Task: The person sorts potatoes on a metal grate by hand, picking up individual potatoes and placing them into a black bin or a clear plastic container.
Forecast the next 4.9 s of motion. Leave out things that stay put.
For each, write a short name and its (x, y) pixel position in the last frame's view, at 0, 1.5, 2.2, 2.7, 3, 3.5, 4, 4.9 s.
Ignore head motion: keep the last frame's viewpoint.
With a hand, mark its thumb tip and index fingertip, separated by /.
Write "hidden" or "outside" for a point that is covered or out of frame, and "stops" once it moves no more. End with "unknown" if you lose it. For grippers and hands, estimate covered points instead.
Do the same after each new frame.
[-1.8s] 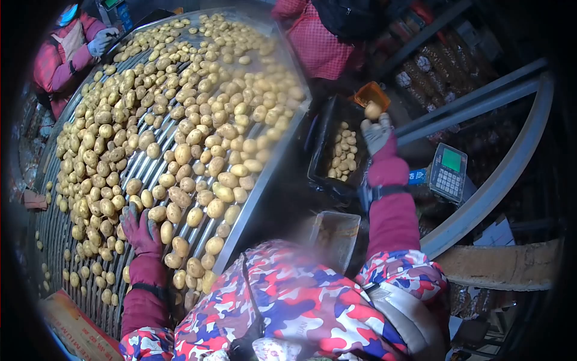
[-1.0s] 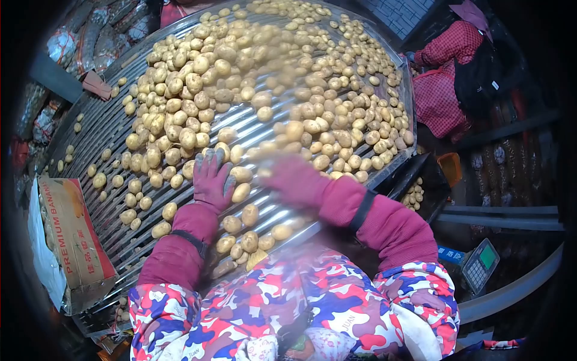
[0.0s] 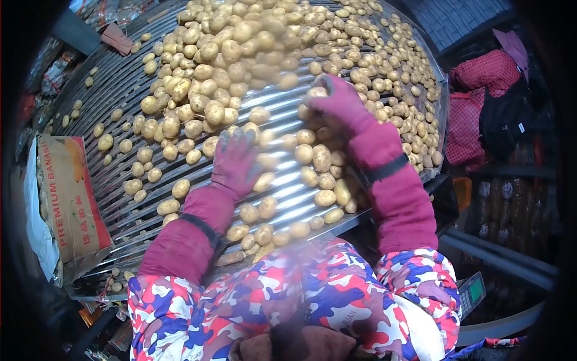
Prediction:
handful of yellow potatoes: (315, 97) (375, 199) (401, 251) hidden hidden hidden hidden hidden
round yellow potato: hidden hidden hidden hidden hidden hidden (375, 169) (415, 239)
right hand: (307, 102)/(312, 88) (394, 196)/(376, 171) (424, 250)/(416, 245) (449, 193)/(443, 186) (370, 142)/(373, 125) (319, 139)/(316, 125) (381, 187)/(379, 144) (428, 243)/(419, 229)

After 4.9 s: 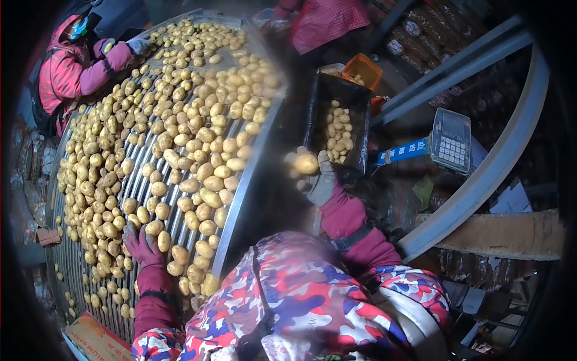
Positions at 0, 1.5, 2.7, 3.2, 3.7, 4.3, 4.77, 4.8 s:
round yellow potato: (306, 163) (308, 175) (367, 61) hidden hidden hidden hidden hidden
pale oval potato: hidden hidden hidden hidden (325, 130) (342, 160) hidden hidden
right hand: (322, 152)/(303, 151) (326, 161)/(311, 160) (365, 103)/(362, 101) (325, 134)/(327, 130) (328, 133)/(324, 126) (352, 162)/(341, 146) (270, 165)/(266, 149) (259, 164)/(253, 150)

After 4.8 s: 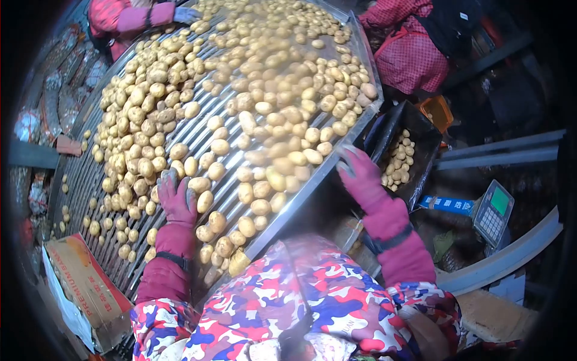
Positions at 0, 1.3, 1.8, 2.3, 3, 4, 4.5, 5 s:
left hand: (191, 193)/(186, 179) (192, 193)/(184, 179) (192, 193)/(184, 176) (192, 188)/(183, 177) (208, 204)/(201, 184) (262, 190)/(268, 162) (230, 245)/(248, 229) (261, 206)/(269, 190)
right hand: (340, 167)/(340, 152) (275, 209)/(266, 201) (285, 173)/(280, 160) (265, 185)/(263, 175) (263, 197)/(265, 167) (269, 173)/(285, 146) (271, 176)/(287, 149) (274, 174)/(294, 145)

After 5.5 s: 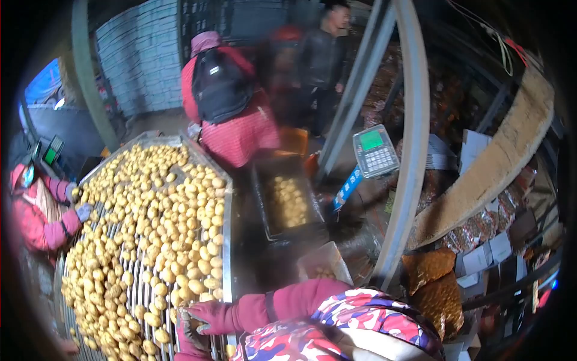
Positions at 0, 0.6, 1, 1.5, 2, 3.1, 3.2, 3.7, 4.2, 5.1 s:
handful of yellow potatoes: hidden hidden hidden hidden hidden (156, 276) (172, 255) (257, 262) (281, 249) hidden
left hand: (193, 316)/(196, 304) (164, 353)/(143, 340) (172, 328)/(158, 313) (157, 342)/(146, 334) stops
right hand: (204, 330)/(183, 305) (210, 319)/(194, 309) (206, 318)/(194, 313) (171, 279)/(161, 276) (162, 300)/(159, 295) (158, 282)/(151, 274) (175, 261)/(165, 251) (250, 251)/(246, 253) (280, 227)/(273, 239) (193, 294)/(181, 295)

